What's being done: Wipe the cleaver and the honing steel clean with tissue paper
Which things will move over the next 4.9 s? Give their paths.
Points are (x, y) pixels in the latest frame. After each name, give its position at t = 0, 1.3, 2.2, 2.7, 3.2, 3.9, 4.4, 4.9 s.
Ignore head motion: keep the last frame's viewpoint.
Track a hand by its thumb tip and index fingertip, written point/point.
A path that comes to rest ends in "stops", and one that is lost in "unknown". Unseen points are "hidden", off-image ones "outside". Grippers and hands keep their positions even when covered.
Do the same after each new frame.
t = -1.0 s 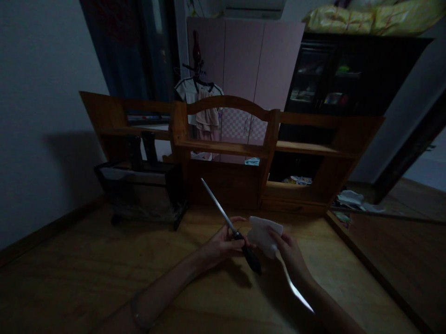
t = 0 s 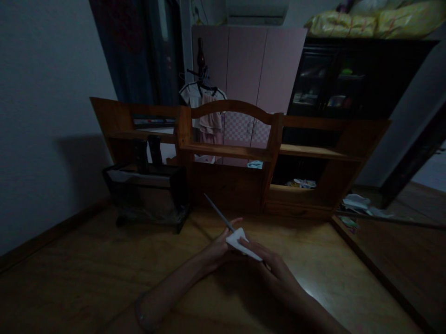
honing steel with black handle: (231, 229) (240, 236) (232, 232) (233, 233) (234, 235) (233, 234) (235, 237) (233, 233)
white tissue paper: (240, 242) (252, 245) (244, 252) (241, 250) (245, 250) (239, 248) (246, 252) (244, 253)
left hand: (243, 247)/(241, 220) (238, 230)/(242, 227) (239, 234)/(240, 229) (233, 228)/(236, 230) (231, 226)/(233, 227) (233, 226)/(238, 230) stops
right hand: (255, 259)/(245, 240) (261, 243)/(252, 246) (252, 261)/(242, 246) (252, 262)/(242, 247) (259, 260)/(249, 245) (256, 265)/(243, 248) (258, 260)/(249, 267) (255, 266)/(244, 244)

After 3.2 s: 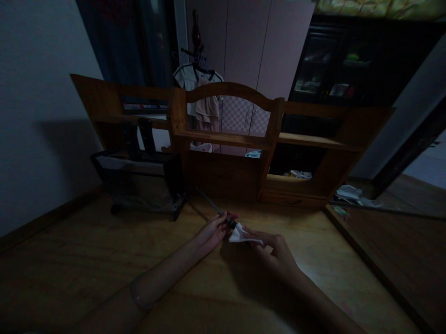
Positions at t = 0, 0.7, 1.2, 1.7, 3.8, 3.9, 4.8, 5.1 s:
honing steel with black handle: (231, 222) (229, 221) (231, 224) (230, 220) (239, 224) (239, 224) (240, 226) (238, 222)
white tissue paper: (241, 236) (235, 234) (241, 237) (240, 239) (255, 216) (243, 232) (269, 238) (283, 228)
right hand: (254, 245)/(244, 231) (252, 250)/(238, 234) (253, 245)/(245, 251) (250, 251)/(240, 230) (265, 231)/(255, 218) (254, 243)/(242, 228) (282, 230)/(267, 233) (292, 216)/(288, 227)

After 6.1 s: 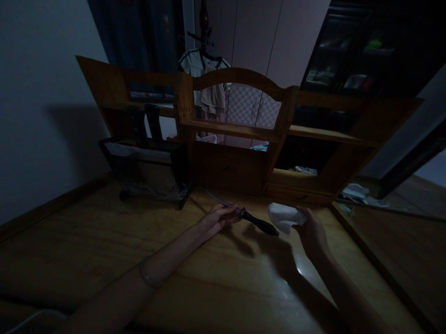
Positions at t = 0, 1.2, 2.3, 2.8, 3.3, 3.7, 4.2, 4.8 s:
white tissue paper: hidden (281, 220) (281, 226) (269, 214) (257, 228) (260, 232) (267, 222) (252, 222)

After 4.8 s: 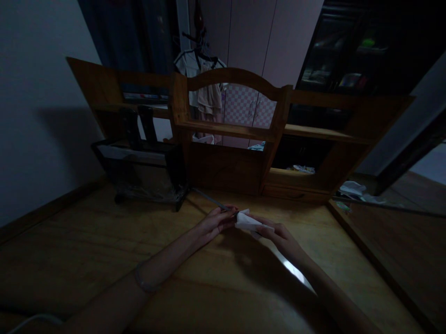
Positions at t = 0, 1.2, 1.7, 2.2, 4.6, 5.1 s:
right hand: (261, 226)/(250, 216) (256, 231)/(248, 217) (257, 227)/(249, 231) unknown

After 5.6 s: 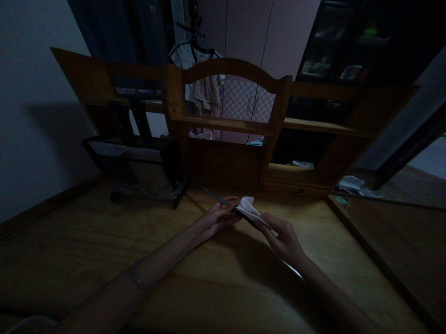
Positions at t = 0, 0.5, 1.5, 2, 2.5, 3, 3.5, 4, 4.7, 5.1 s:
white tissue paper: (250, 211) (255, 210) (275, 201) (256, 213) (248, 220) (248, 229) (270, 203) (246, 216) (246, 218) (251, 216)
right hand: (260, 223)/(251, 223) (265, 218)/(260, 227) (288, 207)/(281, 210) (267, 214)/(261, 225) (260, 228)/(250, 222) (260, 236)/(251, 236) (288, 209)/(277, 218) (256, 223)/(246, 222) (252, 231)/(248, 215) (255, 226)/(248, 224)

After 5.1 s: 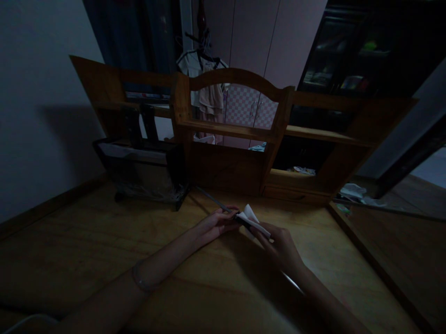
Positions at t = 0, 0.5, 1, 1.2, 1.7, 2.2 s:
white tissue paper: (252, 221) (250, 221) (271, 228) (256, 236) (268, 227) (256, 238)
right hand: (257, 231)/(250, 229) (255, 232)/(249, 228) (275, 215)/(274, 228) (265, 219)/(258, 230) (276, 215)/(270, 220) (265, 221)/(262, 234)

